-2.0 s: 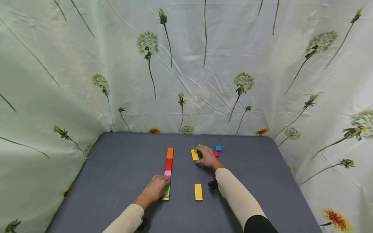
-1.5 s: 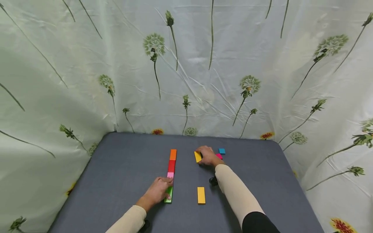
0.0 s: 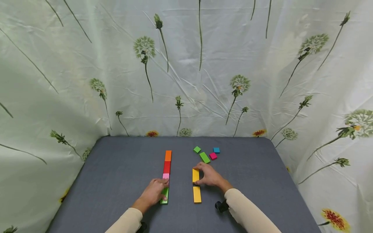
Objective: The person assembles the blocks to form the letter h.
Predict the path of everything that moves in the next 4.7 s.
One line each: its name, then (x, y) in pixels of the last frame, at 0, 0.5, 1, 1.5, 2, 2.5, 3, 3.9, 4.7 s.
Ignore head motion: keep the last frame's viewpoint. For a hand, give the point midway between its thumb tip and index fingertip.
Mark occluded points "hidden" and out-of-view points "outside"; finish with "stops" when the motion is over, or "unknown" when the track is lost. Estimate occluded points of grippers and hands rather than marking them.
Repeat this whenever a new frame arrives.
green rectangular block: (205, 157) (205, 157) (205, 157) (205, 157) (205, 157) (203, 158) (203, 157) (202, 158) (196, 161)
right hand: (192, 177) (193, 179) (193, 179) (192, 179) (199, 165) (200, 159) (200, 159) (200, 159) (194, 163)

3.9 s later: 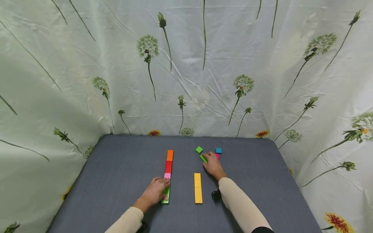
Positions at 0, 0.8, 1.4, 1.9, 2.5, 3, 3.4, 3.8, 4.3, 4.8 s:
green rectangular block: (204, 159) (198, 161) (185, 165) (180, 168) stops
right hand: (201, 159) (196, 163) (182, 167) (178, 170) (175, 171) (174, 171) (174, 171) (179, 165) (194, 153) (199, 154)

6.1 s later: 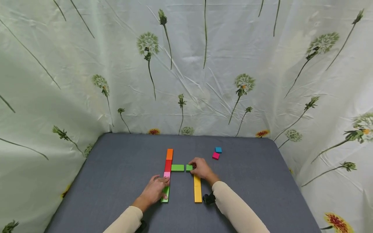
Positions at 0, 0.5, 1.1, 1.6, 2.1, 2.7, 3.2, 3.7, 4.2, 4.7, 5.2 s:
magenta square block: (216, 155) (216, 155) (216, 155) (216, 156) (214, 158) (205, 162) (197, 166) (194, 167) stops
right hand: (188, 170) (185, 170) (191, 164) (213, 159) (213, 160) (205, 164) (196, 168) (193, 168) (192, 169) (194, 164) (212, 153)

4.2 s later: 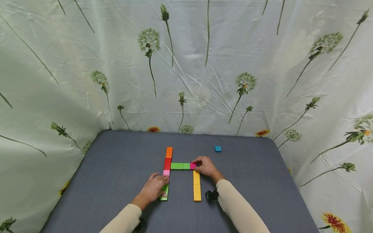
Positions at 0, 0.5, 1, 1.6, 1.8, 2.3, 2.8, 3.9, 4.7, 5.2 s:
blue square block: (218, 148) (218, 148) (217, 149) (217, 150) (216, 150) (215, 150) (209, 158) (201, 165) stops
right hand: (192, 167) (194, 162) (212, 152) (213, 150) (212, 151) (213, 151) (207, 159) (199, 168) stops

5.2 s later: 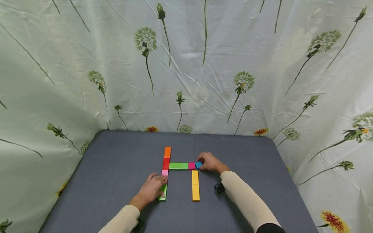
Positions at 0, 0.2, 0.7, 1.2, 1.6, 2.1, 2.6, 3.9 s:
right hand: (197, 167) (196, 166) (193, 187) (191, 192) (191, 191) (193, 190) (195, 189) (199, 182)

